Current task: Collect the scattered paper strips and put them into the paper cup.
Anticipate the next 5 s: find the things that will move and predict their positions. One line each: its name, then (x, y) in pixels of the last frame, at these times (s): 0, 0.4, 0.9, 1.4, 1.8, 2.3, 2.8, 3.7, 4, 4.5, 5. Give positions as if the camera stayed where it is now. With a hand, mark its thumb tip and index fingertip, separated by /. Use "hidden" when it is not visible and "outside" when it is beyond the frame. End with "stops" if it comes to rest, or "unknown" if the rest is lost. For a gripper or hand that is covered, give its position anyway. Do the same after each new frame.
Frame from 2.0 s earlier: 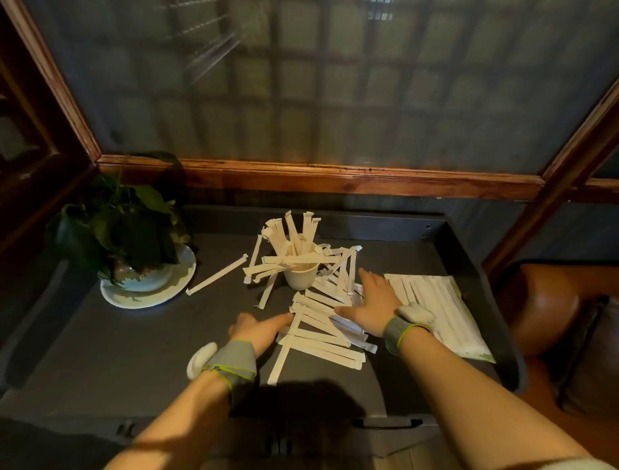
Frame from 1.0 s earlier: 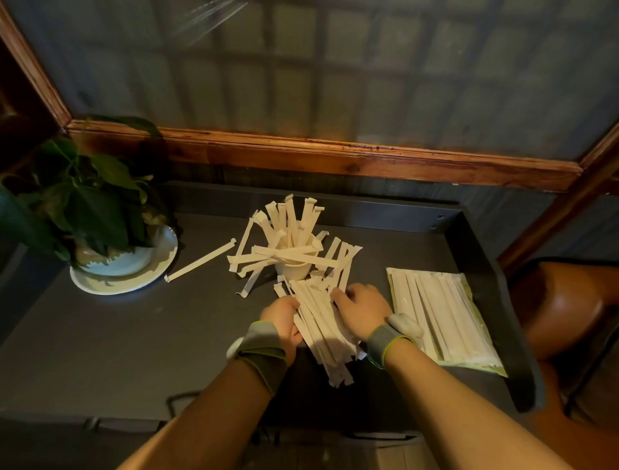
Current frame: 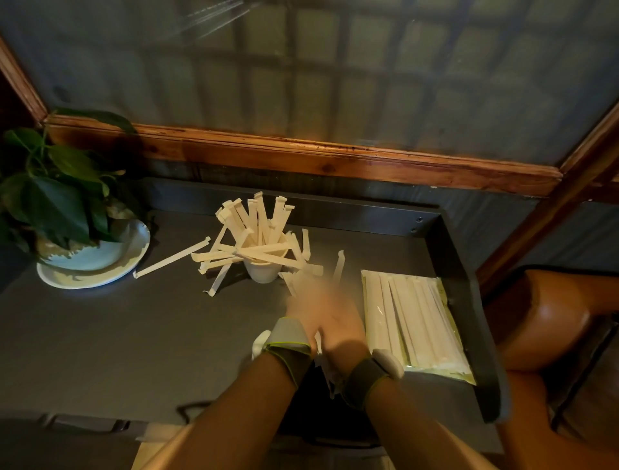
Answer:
large bundle of paper strips: (317, 331) (309, 341) (303, 344) (307, 347) (307, 349) (321, 334) (327, 317) (308, 240) (298, 245) (297, 274) (288, 277)
small bunch of paper strips: (338, 267) (350, 261) (330, 250) (313, 253) (324, 267) (360, 271) (312, 279) hidden hidden hidden hidden
left hand: (328, 285)/(312, 298) (307, 307)/(305, 306) (306, 309)/(314, 312) (311, 317)/(312, 308) (320, 317)/(313, 303) (328, 290)/(329, 297) (344, 269)/(328, 279) (337, 231)/(317, 217) (323, 242)/(303, 224) (322, 290)/(320, 255) (312, 288)/(308, 244)
right hand: (323, 308)/(317, 303) (344, 283)/(354, 290) (296, 250)/(330, 242) (301, 261)/(315, 255) (317, 260)/(318, 265) (354, 258)/(351, 257) (322, 283)/(313, 276) (343, 252)/(317, 242) (327, 247)/(299, 250) (282, 225)/(309, 176) (277, 231)/(285, 203)

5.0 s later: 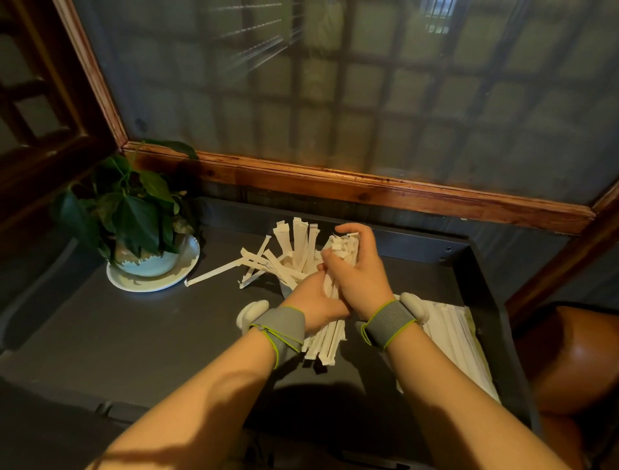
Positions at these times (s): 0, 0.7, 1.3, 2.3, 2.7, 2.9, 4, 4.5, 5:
large bundle of paper strips: (331, 296) (319, 260) (285, 270) (303, 268) (318, 228) (311, 229) (312, 232) (302, 247) (302, 260)
paper cup: (290, 288) (290, 288) (290, 288) (290, 288) (295, 287) (294, 284) (309, 280) (304, 286) (309, 287)
left hand: (352, 308)/(348, 267) (225, 259)/(249, 273) (244, 241)/(266, 239) (263, 290)/(268, 264) (290, 298)/(271, 254) (296, 296)/(278, 252) (326, 279)/(292, 246) (321, 270)/(292, 249) (322, 294)/(292, 251)
right hand: (325, 254)/(334, 231) (288, 220)/(282, 201) (261, 235)/(259, 219) (300, 228)/(311, 201) (320, 186)/(336, 157) (311, 191)/(320, 163) (314, 194)/(323, 174) (298, 228)/(302, 228) (291, 217)/(290, 207)

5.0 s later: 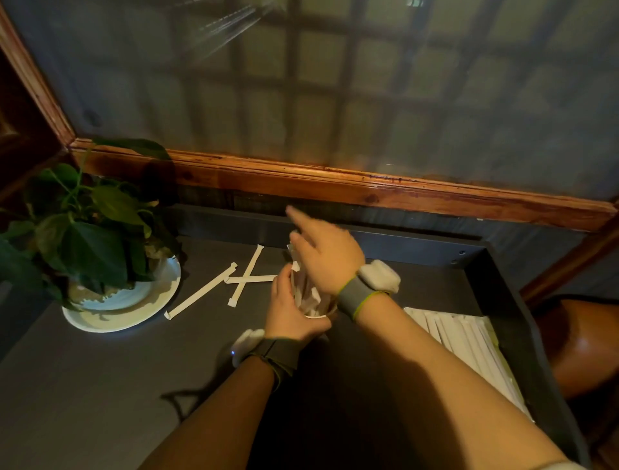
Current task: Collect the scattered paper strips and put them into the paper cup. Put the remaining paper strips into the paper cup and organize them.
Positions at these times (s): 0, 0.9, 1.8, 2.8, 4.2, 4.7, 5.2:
large bundle of paper strips: (309, 281) (310, 310) (319, 320) stops
paper cup: (314, 306) (313, 339) (305, 354) stops
three paper strips: (234, 281) (234, 281) (235, 282) (288, 272) (299, 212) (304, 272) (299, 313)
left hand: (333, 319)/(292, 266) (329, 355)/(292, 290) (241, 300)/(227, 268) (284, 268)/(273, 283) (301, 227)/(300, 206) (253, 306)/(261, 269) (331, 390)/(282, 299)
right hand: (294, 233)/(290, 218) (296, 286)/(294, 264) (349, 258)/(344, 270) (307, 253)/(302, 260) (286, 213)/(289, 198) (309, 234)/(310, 223) (293, 317)/(290, 302)

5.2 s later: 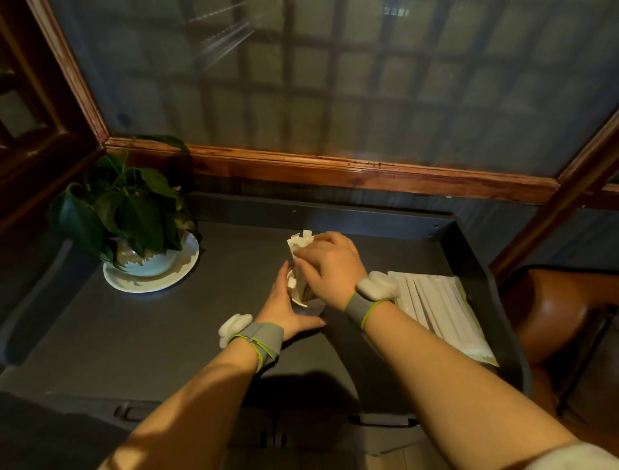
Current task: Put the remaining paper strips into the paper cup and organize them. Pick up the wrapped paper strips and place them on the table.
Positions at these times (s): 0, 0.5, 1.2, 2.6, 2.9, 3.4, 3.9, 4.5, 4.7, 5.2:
large bundle of paper strips: (303, 269) (304, 273) (302, 308) (303, 330) (320, 327) stops
paper cup: (308, 303) (307, 300) (304, 337) (304, 363) stops
plastic-wrapped pack of paper strips: (437, 313) (437, 313) (437, 313) (437, 313) (437, 313) (437, 313) (428, 314) (421, 308) (432, 294) (517, 313)
left hand: (327, 323)/(286, 262) (323, 310)/(297, 273) (325, 345)/(297, 303) (325, 385)/(298, 319) (269, 373)/(268, 303) (377, 235)/(374, 211) (415, 306)/(396, 307) (410, 284)/(396, 294) (413, 268)/(398, 276) (505, 272)/(504, 293)
right hand: (296, 262)/(293, 256) (297, 256)/(294, 235) (295, 292)/(287, 269) (296, 304)/(290, 273) (308, 286)/(310, 250) (420, 267)/(420, 262) (443, 299)/(454, 303) (453, 291)/(448, 303) (471, 275)/(461, 284) (579, 308)/(565, 311)

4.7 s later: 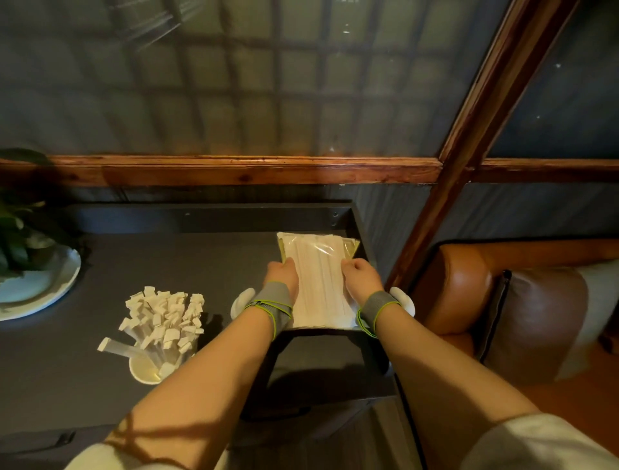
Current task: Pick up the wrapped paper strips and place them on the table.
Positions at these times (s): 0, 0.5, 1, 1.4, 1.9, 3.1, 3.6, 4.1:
plastic-wrapped pack of paper strips: (320, 282) (382, 296) (529, 397) outside hidden outside outside outside
left hand: (287, 260)/(283, 269) (356, 256)/(362, 276) (520, 336)/(515, 368) outside unknown
right hand: (346, 260)/(340, 270) (420, 283)/(408, 287) outside/(605, 415) outside unknown

